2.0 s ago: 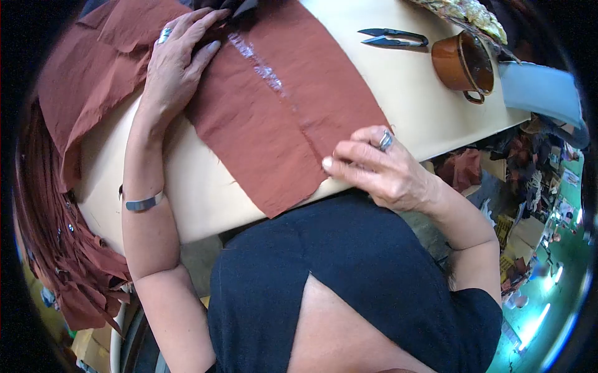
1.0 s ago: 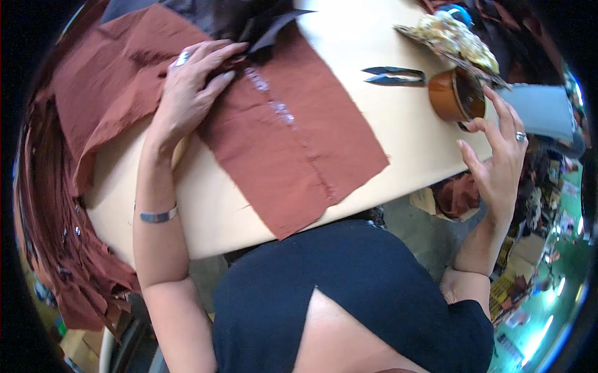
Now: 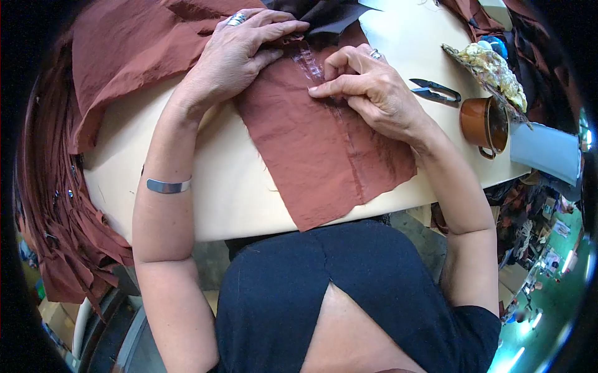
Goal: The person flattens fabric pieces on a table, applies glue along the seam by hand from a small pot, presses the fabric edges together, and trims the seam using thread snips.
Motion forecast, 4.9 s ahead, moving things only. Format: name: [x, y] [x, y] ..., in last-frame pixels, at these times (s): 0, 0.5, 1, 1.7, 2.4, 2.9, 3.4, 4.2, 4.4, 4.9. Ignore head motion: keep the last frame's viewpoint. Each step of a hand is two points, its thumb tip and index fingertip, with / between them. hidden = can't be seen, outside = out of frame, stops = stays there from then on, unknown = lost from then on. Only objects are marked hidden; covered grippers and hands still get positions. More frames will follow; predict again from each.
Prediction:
rust-brown fabric piece with dark lining: [285, 70] [239, 27] [233, 18] [291, 49] [285, 72] [289, 83] [288, 83] [290, 62] [288, 66] [283, 78]
right hand: [343, 93]/[318, 91] [388, 115]/[359, 91] [468, 146]/[465, 129] [476, 148]/[494, 131] [367, 120]/[352, 106] [337, 81]/[311, 72] [349, 127]/[334, 118] [481, 153]/[497, 135] [485, 167]/[503, 152] [327, 74]/[305, 64]

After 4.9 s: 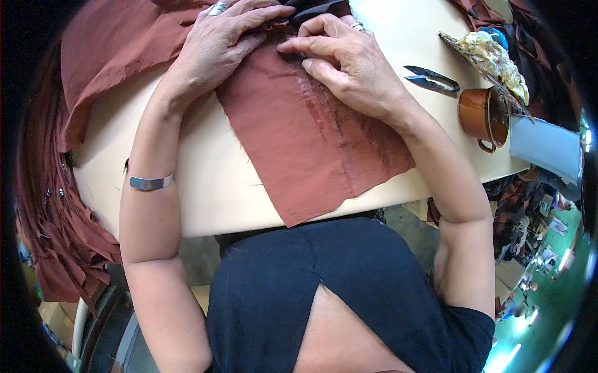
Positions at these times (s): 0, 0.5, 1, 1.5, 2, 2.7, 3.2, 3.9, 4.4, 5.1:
rust-brown fabric piece with dark lining: [266, 65] [274, 77] [277, 87] [276, 83] [270, 58] [280, 48] [273, 70] [274, 80] [276, 58] [277, 23]
right hand: [313, 59]/[289, 49] [351, 138]/[332, 130] [360, 180]/[347, 164] [368, 149]/[346, 140] [359, 151]/[343, 140] [492, 152]/[509, 139] [352, 110]/[327, 98] [365, 191]/[355, 184] [370, 187]/[357, 182] [491, 64]/[504, 39]

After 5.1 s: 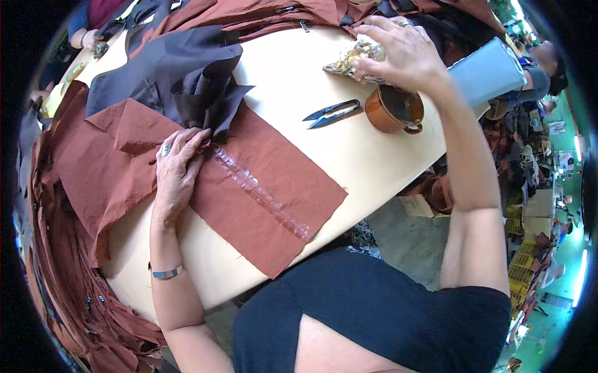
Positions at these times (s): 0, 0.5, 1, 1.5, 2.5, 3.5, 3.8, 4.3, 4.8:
rust-brown fabric piece with dark lining: [201, 145] [190, 148] [172, 156] [167, 142] [139, 155] [129, 184] [131, 193] [151, 212] [154, 199]
glue-crusted cardboard lid: [366, 62] [390, 72] [397, 91] stops
left hand: [199, 155]/[205, 132] [193, 158]/[197, 129] [202, 146]/[173, 122] [181, 131]/[164, 132] [184, 142]/[170, 130] [61, 245]/[61, 241] [88, 161]/[70, 143] [90, 235]/[87, 210] [78, 197]/[71, 176]
right hand: [359, 66]/[358, 31] [395, 84]/[403, 35] [413, 90]/[422, 64] [414, 91]/[427, 68] [130, 118]/[106, 98] [195, 179]/[148, 140] [210, 159]/[175, 122] [214, 131]/[199, 57] [243, 93]/[240, 18]

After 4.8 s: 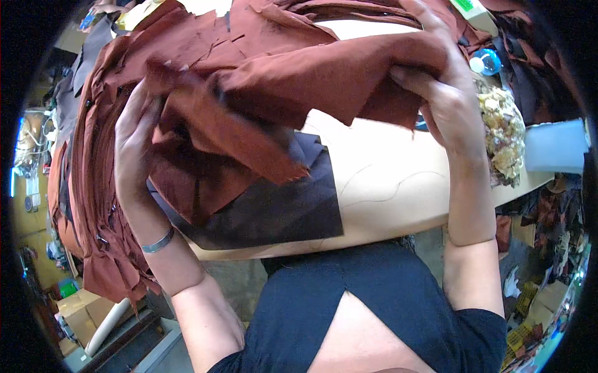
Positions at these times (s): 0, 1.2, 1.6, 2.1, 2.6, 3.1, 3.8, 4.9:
rust-brown fabric piece with dark lining: [257, 131] [244, 135] [251, 133] [263, 129] [298, 126] [182, 166] [238, 121] [268, 128]
left hand: [156, 100]/[152, 78] [226, 160]/[207, 130] [256, 148]/[268, 130] [241, 110]/[234, 92] [276, 122]/[238, 94] [92, 169]/[90, 152] [259, 47]/[260, 40] [295, 141]/[303, 132]
right hand: [393, 73]/[406, 5] [395, 110]/[397, 63] [404, 110]/[404, 54] [369, 117]/[393, 59] [387, 110]/[428, 11] [261, 89]/outside [392, 131]/[377, 88] [394, 140]/[405, 88]

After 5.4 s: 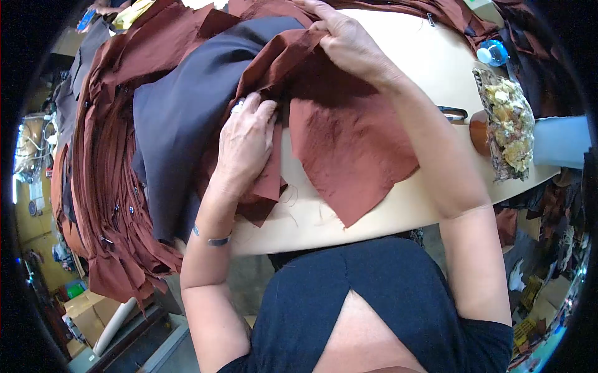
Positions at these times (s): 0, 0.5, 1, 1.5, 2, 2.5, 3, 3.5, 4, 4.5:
rust-brown fabric piece with dark lining: [262, 117] [273, 110] [286, 111] [282, 113] [270, 127] [270, 154] [275, 158] [282, 154] [281, 139] [276, 140]
left hand: [269, 117]/[271, 106] [292, 107]/[289, 99] [331, 144]/[331, 109] [332, 150]/[344, 130] [265, 153]/[268, 130] [291, 229]/[301, 210] [296, 143]/[281, 100] [311, 117]/[288, 86] [306, 129]/[295, 78] [303, 86]/[287, 71]
right hand: [326, 39]/[305, 2] [326, 46]/[301, 21] [327, 41]/[302, 20] [334, 57]/[305, 27] [255, 255]/[186, 237] [327, 93]/[347, 43] [334, 152]/[322, 87] [373, 120]/[345, 64] [325, 77]/[313, 37] [356, 151]/[371, 87]

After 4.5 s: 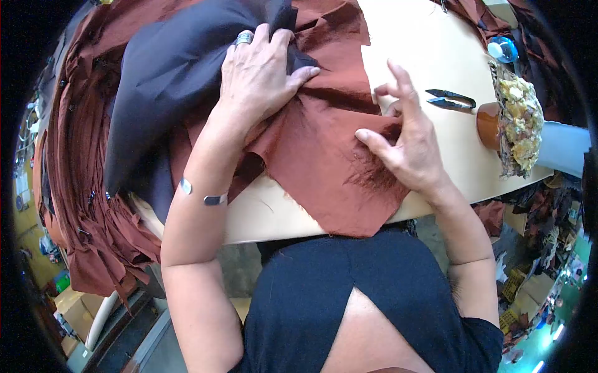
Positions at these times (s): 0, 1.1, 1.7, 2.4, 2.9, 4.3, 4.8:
rust-brown fabric piece with dark lining: [271, 112] [281, 104] [282, 101] [283, 102] [271, 111] [271, 119] [273, 117]
glue-crusted cardboard lid: [517, 119] [516, 121] [493, 74] stops
left hand: [306, 53]/[287, 36] [290, 49]/[277, 44] [291, 50]/[278, 46] [290, 50]/[278, 45] [291, 49]/[279, 47] [279, 47]/[270, 46] [277, 43]/[267, 43]
right hand: [364, 130]/[388, 60] [512, 143]/[557, 126] [515, 92]/[537, 67] [497, 155]/[511, 133] [460, 139]/[452, 120] [348, 128]/[325, 117] [361, 160]/[340, 141]

